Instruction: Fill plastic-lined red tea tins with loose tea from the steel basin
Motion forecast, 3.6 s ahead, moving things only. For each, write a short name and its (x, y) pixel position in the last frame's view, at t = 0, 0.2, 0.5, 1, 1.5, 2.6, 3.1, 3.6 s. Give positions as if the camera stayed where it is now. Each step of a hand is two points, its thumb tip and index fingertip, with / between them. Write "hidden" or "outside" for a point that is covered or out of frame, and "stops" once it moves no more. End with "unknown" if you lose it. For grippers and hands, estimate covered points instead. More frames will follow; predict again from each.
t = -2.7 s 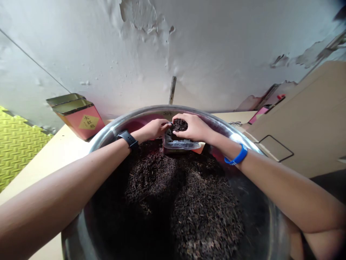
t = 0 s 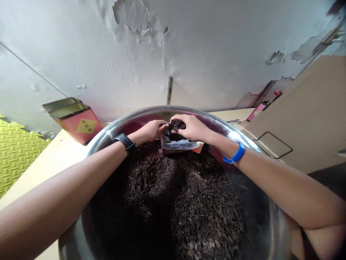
right hand: (174, 131)/(170, 124) (174, 130)/(171, 124) (174, 130)/(171, 124) (175, 130)/(170, 124) (175, 128)/(169, 121) (172, 131)/(172, 125) (175, 123)/(179, 129) (157, 246)/(133, 210)

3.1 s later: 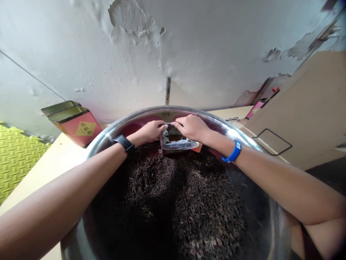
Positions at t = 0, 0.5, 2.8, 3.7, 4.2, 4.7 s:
right hand: (173, 124)/(177, 129) (159, 246)/(134, 211) (138, 224)/(142, 207) (169, 198)/(155, 189) (127, 186)/(129, 180) unknown

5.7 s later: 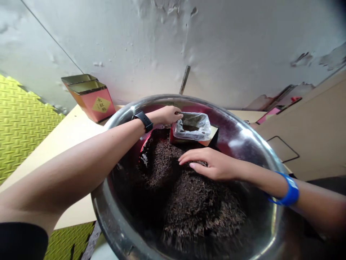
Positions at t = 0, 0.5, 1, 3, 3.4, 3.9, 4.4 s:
handful of dark loose tea leaves: hidden hidden hidden hidden hidden (179, 175) (192, 128)
right hand: (192, 167)/(179, 166) (152, 174)/(147, 178) (166, 181)/(162, 190) (181, 130)/(176, 131) (196, 216)/(173, 191) (179, 183)/(175, 178) (187, 130)/(186, 129)

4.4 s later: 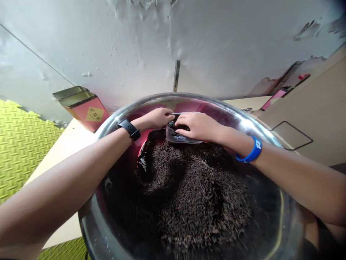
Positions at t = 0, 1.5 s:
right hand: (177, 131)/(177, 129) (178, 137)/(170, 129)

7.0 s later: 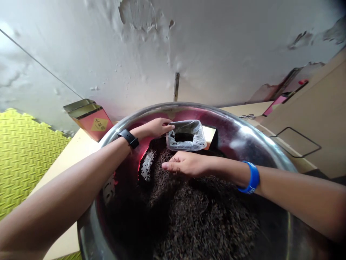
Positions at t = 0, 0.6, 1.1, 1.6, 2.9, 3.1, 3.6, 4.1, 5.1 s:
right hand: (162, 169)/(180, 171) (172, 168)/(159, 172) (176, 221)/(161, 201) (181, 215)/(166, 192) (165, 184)/(161, 178) (168, 202)/(161, 181) (169, 209)/(164, 192) (176, 245)/(165, 214) (174, 179)/(169, 171)

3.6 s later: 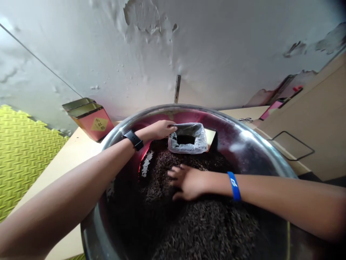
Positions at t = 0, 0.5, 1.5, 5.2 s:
left hand: (178, 129)/(176, 133) (178, 129)/(176, 131) (177, 128)/(176, 131) (173, 123)/(176, 124)
right hand: (172, 212)/(166, 194) (180, 248)/(168, 217) (177, 181)/(171, 173) (154, 196)/(160, 200)

